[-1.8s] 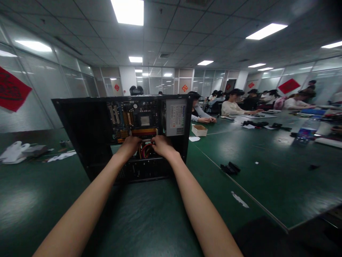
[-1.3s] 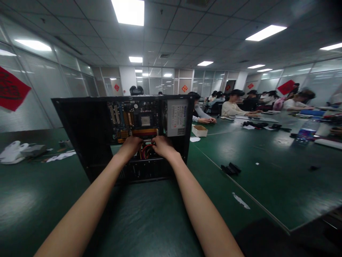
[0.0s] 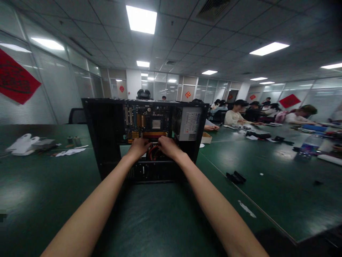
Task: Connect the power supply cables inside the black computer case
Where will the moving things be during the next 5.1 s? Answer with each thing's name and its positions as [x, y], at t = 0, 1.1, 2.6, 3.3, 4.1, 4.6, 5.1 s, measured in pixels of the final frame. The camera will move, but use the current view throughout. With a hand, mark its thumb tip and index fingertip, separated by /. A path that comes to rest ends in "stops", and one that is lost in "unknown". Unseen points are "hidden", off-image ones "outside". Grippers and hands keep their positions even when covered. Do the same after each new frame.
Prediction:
black computer case: [146, 141] [146, 141] [146, 141] [142, 143] stops
left hand: [151, 143]/[148, 147] [152, 143]/[150, 146] [152, 143]/[148, 145] [151, 158]/[142, 163] [148, 166]/[142, 164] [146, 168]/[142, 165] [147, 171]/[142, 168]
right hand: [158, 146]/[158, 144] [160, 143]/[158, 143] [162, 145]/[160, 144] [163, 164]/[174, 161] [164, 162]/[173, 160] [164, 163]/[173, 160] [166, 166]/[174, 163]

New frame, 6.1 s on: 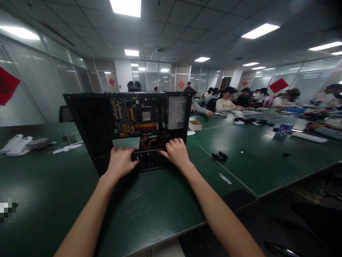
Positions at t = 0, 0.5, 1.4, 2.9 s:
left hand: [136, 159]/[136, 152] [128, 160]/[125, 154] [126, 160]/[127, 154] [133, 158]/[128, 152]

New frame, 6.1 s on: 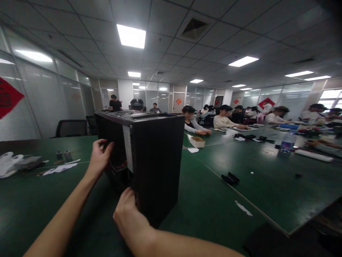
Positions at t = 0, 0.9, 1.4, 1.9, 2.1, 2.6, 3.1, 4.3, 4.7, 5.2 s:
black computer case: [140, 161] [142, 155] stops
multicolored power cable bundle with connector: [121, 166] [121, 166] [159, 161] [159, 161] [158, 161] [151, 151] [168, 142] [161, 149] [164, 152] [156, 149]
left hand: [113, 144]/[108, 141] [149, 183]/[146, 185] [148, 179]/[138, 184] [150, 179]/[140, 183] [149, 179]/[140, 183] [151, 166]/[148, 157] [167, 159]/[157, 138] [158, 153]/[159, 133] [159, 154]/[161, 132] [155, 156]/[156, 140]
right hand: [119, 208]/[124, 196] [177, 173]/[182, 171] [156, 169]/[156, 167] [157, 167]/[159, 164] [156, 172]/[152, 167] [153, 147]/[151, 150] [165, 150]/[163, 155] [163, 150]/[159, 156] [162, 145]/[163, 154] [153, 155]/[152, 155]

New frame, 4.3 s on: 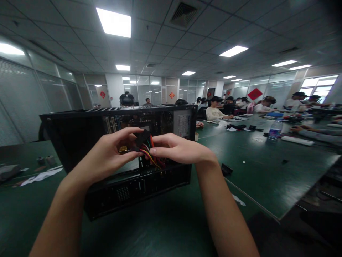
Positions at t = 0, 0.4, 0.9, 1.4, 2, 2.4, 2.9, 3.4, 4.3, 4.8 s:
multicolored power cable bundle with connector: [149, 149] [152, 151] [144, 149] [141, 151] [147, 145] [144, 146] [144, 158] [146, 160] stops
left hand: [144, 154]/[145, 131] [146, 156]/[147, 129] [140, 158]/[143, 139] [136, 162]/[139, 141] [136, 140]/[138, 132] [134, 140]/[135, 134] [139, 149]/[142, 144] [142, 155]/[144, 154] [141, 154]/[142, 155] [141, 155]/[139, 158]
right hand: [149, 152]/[145, 158] [148, 145]/[151, 155] [139, 157]/[137, 157] [138, 159]/[137, 160] [136, 139]/[138, 143] [145, 129]/[141, 130] [149, 145]/[147, 146] [157, 152]/[155, 151] [154, 156]/[154, 155] [152, 153]/[151, 151]

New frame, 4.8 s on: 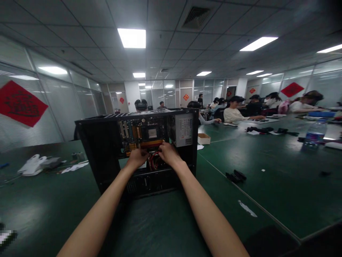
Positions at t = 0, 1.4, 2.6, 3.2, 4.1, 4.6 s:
left hand: [150, 154]/[148, 157] [149, 154]/[150, 152] [149, 152]/[150, 153] [143, 172]/[138, 177] [142, 174]/[139, 180] [145, 180]/[141, 178]
right hand: [159, 152]/[159, 151] [156, 152]/[155, 152] [161, 152]/[159, 152] [163, 173]/[171, 169] [168, 172]/[174, 170] [168, 198]/[170, 184]

